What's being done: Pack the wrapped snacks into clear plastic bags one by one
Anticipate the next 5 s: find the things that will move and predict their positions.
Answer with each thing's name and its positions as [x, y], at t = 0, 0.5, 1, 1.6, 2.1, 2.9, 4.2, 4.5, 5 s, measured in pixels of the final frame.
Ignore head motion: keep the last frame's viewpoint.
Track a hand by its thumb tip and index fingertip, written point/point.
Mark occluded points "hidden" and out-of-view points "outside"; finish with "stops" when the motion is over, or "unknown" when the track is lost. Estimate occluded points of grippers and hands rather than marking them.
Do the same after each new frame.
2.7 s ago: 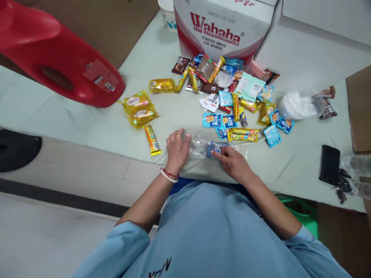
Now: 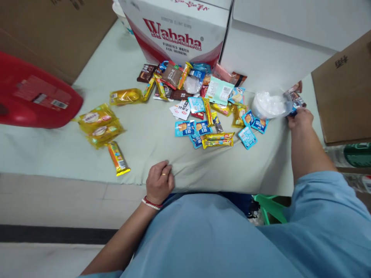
clear plastic bag: hidden hidden [288, 99] [198, 166] [199, 170] [206, 169] [200, 162] [196, 161] [200, 163]
left hand: [170, 173]/[173, 169] [168, 172]/[173, 168] [168, 173]/[174, 168] [199, 168]/[196, 166] [198, 168]/[192, 171] [196, 170]/[192, 160] [184, 157]/[183, 160] [161, 149]/[162, 154] [175, 154]/[173, 153]
right hand: [295, 110]/[295, 106] [272, 99]/[273, 96] [293, 87]/[294, 94] [204, 160]/[203, 164] [206, 172]/[207, 172] [220, 164]/[219, 168] [210, 158]/[213, 151] [223, 157]/[224, 158] [221, 149]/[221, 144]

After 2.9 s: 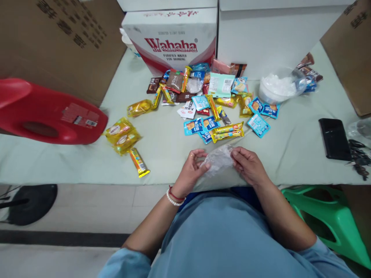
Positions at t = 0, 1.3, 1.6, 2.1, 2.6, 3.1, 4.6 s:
clear plastic bag: [219, 161] [210, 154] [204, 153] [208, 155] [206, 156] [191, 155] [213, 163]
left hand: [209, 162]/[204, 154] [195, 151]/[195, 156] [173, 146]/[175, 152] [187, 150]/[185, 150] [178, 145]/[189, 147] [179, 139]/[176, 144] [191, 152]/[193, 145]
right hand: [232, 152]/[232, 158] [221, 150]/[224, 143] [235, 147]/[236, 148] [231, 138]/[230, 133] [205, 140]/[201, 142] [210, 151]/[204, 153] [234, 159]/[233, 150]

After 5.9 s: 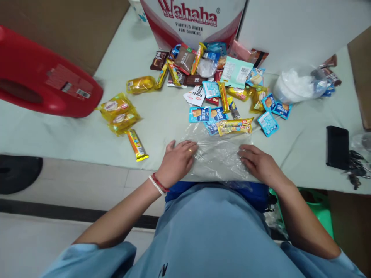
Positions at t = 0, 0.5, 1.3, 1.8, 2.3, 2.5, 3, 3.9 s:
yellow snack bar: [235, 123] [231, 124] [287, 118] [253, 119] [220, 155] [236, 111] [225, 144] [220, 144]
yellow snack bar: [235, 129] [235, 129] [235, 129] [248, 125] [217, 162] [230, 118] [222, 150] [213, 151]
left hand: [191, 154]/[200, 149] [197, 165]/[194, 150] [193, 165]/[197, 150] [198, 168]/[197, 149] [199, 168]/[197, 148] [199, 170]/[196, 151] [203, 157]/[205, 142] [200, 159]/[195, 138]
right hand: [242, 159]/[235, 156] [244, 133]/[235, 119] [285, 127]/[286, 118] [256, 130]/[258, 123] [230, 168]/[229, 166] [232, 120]/[233, 119] [230, 154]/[226, 147] [228, 155]/[223, 144]

